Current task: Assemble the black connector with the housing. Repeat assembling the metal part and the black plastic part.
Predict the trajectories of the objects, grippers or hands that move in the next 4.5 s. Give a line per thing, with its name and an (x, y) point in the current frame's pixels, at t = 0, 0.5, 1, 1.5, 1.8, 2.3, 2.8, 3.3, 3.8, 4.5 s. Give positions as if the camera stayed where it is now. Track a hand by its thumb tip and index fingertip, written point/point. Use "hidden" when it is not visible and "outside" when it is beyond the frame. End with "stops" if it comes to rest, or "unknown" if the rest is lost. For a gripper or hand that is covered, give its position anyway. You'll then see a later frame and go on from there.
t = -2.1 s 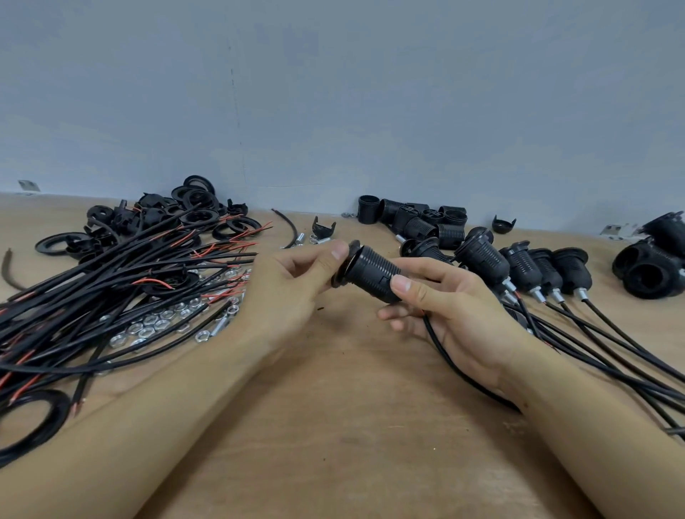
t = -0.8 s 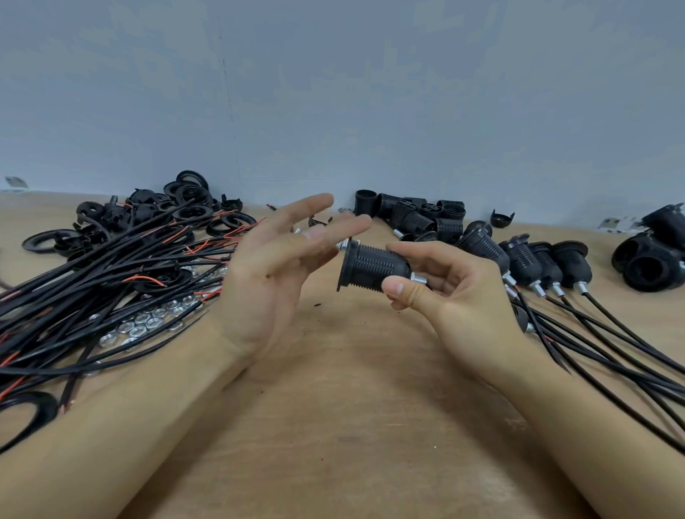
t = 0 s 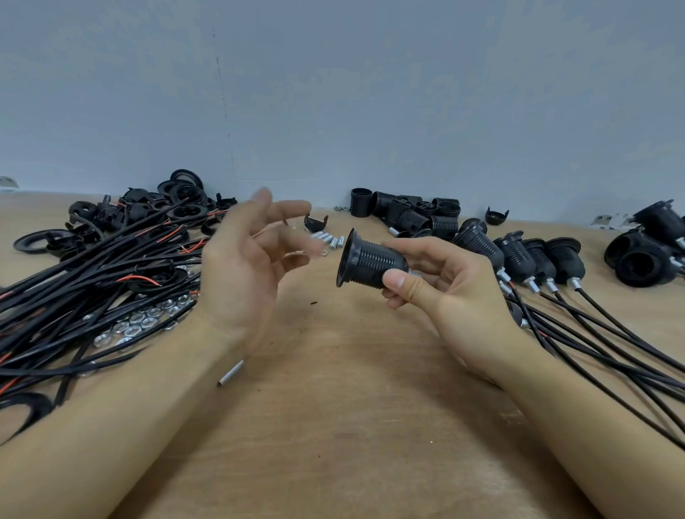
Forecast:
black threaded lamp socket with ring and cable: (371, 263) (367, 271) (377, 276) (401, 266) (416, 260) (442, 249) stops
left hand: (266, 191)/(311, 208) (304, 210)/(335, 209) (324, 214)/(350, 239) (345, 258)/(353, 259) (338, 258)/(349, 258) (327, 277)/(329, 280) (273, 278)/(272, 268) (252, 267)/(249, 275) (241, 267)/(251, 252) (309, 267)/(323, 255)
right hand: (384, 275)/(381, 245) (381, 280)/(376, 249) (379, 283)/(383, 246) (368, 292)/(365, 268) (398, 264)/(392, 250) (466, 265)/(446, 245) (420, 272)/(404, 257) (407, 276)/(394, 271) (404, 275)/(391, 273) (393, 281)/(380, 273)

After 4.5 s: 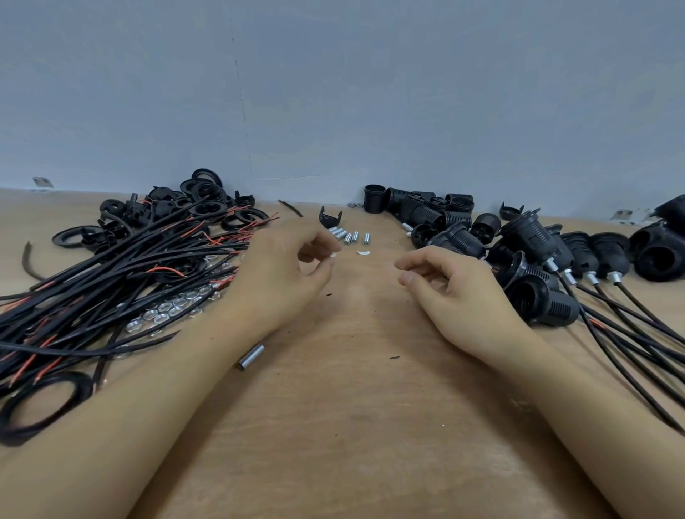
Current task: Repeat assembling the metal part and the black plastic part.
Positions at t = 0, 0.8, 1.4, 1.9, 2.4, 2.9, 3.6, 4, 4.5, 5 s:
silver threaded metal tube: hidden hidden (407, 270) (389, 283) (376, 282) (383, 275) (394, 274) (396, 271) (387, 277) (393, 274)
silver hex nut: hidden hidden hidden (383, 283) (367, 283) (375, 278) hidden hidden (378, 278) (383, 276)
left hand: (326, 259)/(339, 248) (309, 228)/(303, 218) (367, 278)/(366, 269) (380, 279)/(386, 278) (371, 268)/(377, 280) (376, 265)/(387, 278) (394, 285)/(389, 266) (389, 273)/(386, 260) (387, 262)/(397, 280) (377, 276)/(389, 271)
right hand: (407, 273)/(394, 266) (353, 277)/(344, 277) (409, 279)/(405, 268) (399, 284)/(392, 280) (390, 283)/(384, 275) (398, 275)/(392, 272) (398, 278)/(402, 254) (399, 273)/(403, 259) (398, 278)/(396, 270) (393, 282)/(396, 263)

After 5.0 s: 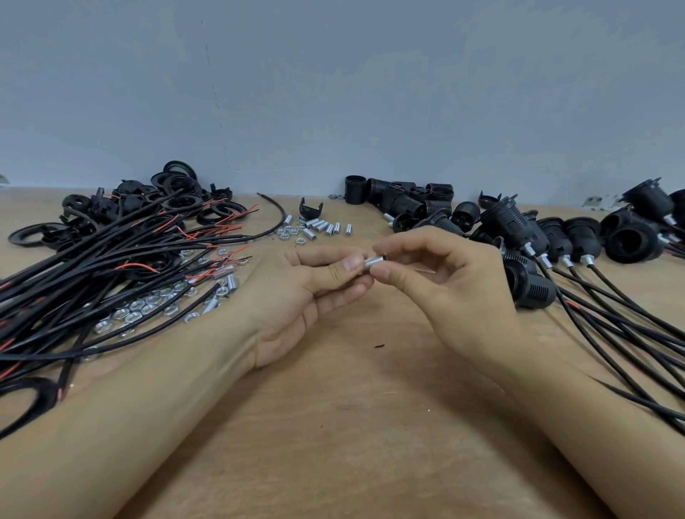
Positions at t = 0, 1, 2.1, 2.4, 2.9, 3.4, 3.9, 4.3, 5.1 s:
right hand: (374, 269)/(377, 250) (376, 272)/(384, 276) (379, 262)/(381, 264) (380, 266)/(377, 267) (373, 274)/(378, 271) (375, 260)/(380, 281) (383, 257)/(380, 263) (375, 273)/(376, 278) (384, 251)/(385, 295)

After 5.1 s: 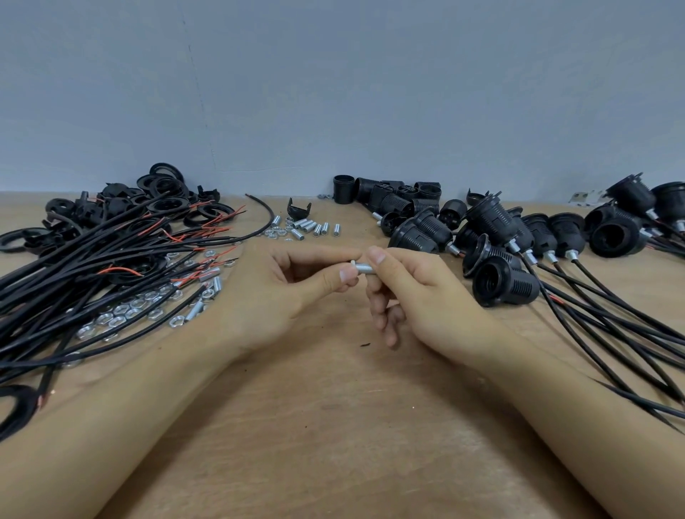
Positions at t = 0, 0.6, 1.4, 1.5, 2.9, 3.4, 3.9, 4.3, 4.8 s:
silver threaded metal tube: (364, 269) (363, 261) (365, 269) (369, 267) (377, 263) (378, 256) (375, 261) (372, 265) (370, 266)
silver hex nut: (354, 266) (352, 261) (355, 270) (360, 268) (376, 263) (378, 256) (375, 261) (372, 265) (371, 266)
left hand: (351, 270)/(365, 254) (343, 258)/(357, 258) (360, 283)/(366, 255) (363, 287)/(362, 250) (334, 310)/(368, 234) (209, 253)/(203, 252) (154, 234)/(152, 228) (166, 253)/(161, 251) (184, 212)/(180, 218)
right hand: (368, 250)/(369, 294) (361, 264)/(360, 261) (369, 248)/(375, 282) (375, 242)/(377, 285) (385, 235)/(381, 276) (387, 240)/(386, 268) (382, 248)/(378, 261) (379, 252)/(375, 265) (378, 254)/(374, 267)

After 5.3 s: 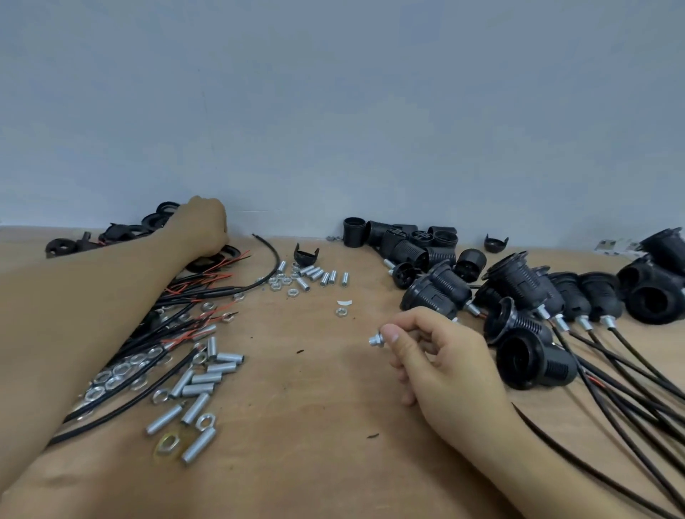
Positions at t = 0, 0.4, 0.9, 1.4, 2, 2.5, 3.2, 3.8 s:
silver threaded metal tube: (378, 340) (383, 317) (374, 326) (368, 338) (371, 340) (378, 343) (384, 349) (383, 339)
silver hex nut: (379, 340) (383, 317) (372, 326) (364, 338) (369, 340) (370, 343) (375, 347) (376, 339)
black plastic pronged socket cap: hidden (354, 263) (341, 326) (344, 336) (353, 340) (354, 341) (360, 345) (361, 340)
left hand: (217, 234)/(215, 237) (346, 257)/(351, 264) (329, 315)/(341, 307) (334, 323)/(352, 315) (345, 345)/(355, 315) (345, 343)/(357, 315) (350, 350)/(362, 318) (357, 351)/(358, 314)
right hand: (384, 327)/(383, 340) (391, 323)/(389, 316) (381, 332)/(379, 322) (372, 346)/(370, 335) (378, 326)/(380, 350) (389, 310)/(389, 366) (391, 310)/(392, 387) (383, 311)/(388, 377)

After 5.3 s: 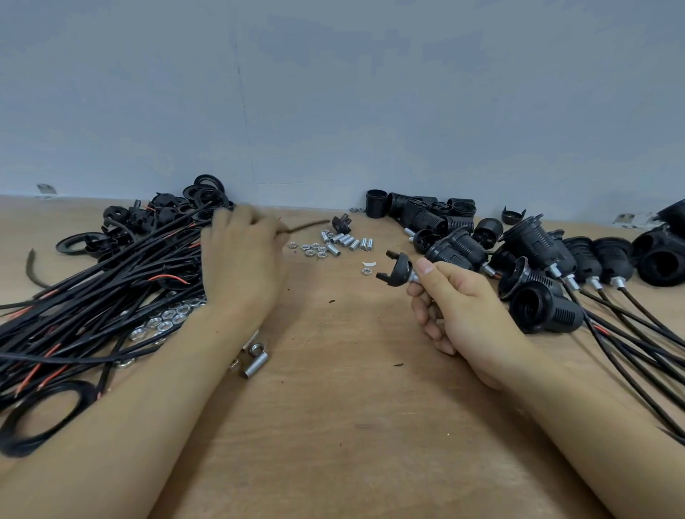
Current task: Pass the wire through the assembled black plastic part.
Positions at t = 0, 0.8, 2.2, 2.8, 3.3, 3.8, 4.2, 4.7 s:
silver threaded metal tube: (414, 277) (504, 239) hidden (422, 269) (479, 226) (438, 268) hidden hidden
silver hex nut: (412, 275) (504, 232) hidden (420, 267) (426, 268) (432, 268) hidden hidden
black plastic pronged socket cap: (398, 270) (504, 218) (432, 252) (404, 262) (460, 217) (415, 267) (430, 329) hidden
black cable with red and black wire ends: (273, 234) (367, 253) (330, 221) (337, 245) (358, 200) (384, 272) (404, 309) (399, 297)
left hand: (281, 227)/(282, 226) (331, 258)/(341, 239) (292, 231)/(342, 205) (331, 245)/(346, 234) (309, 208)/(312, 203) (365, 262)/(375, 256) (380, 299)/(381, 301) (365, 277)/(370, 271)
right hand: (418, 256)/(408, 293) (508, 228)/(489, 245) (445, 285)/(454, 269) (423, 269)/(419, 273) (480, 231)/(475, 242) (411, 269)/(413, 243) (375, 331)/(374, 293) (379, 293)/(372, 291)

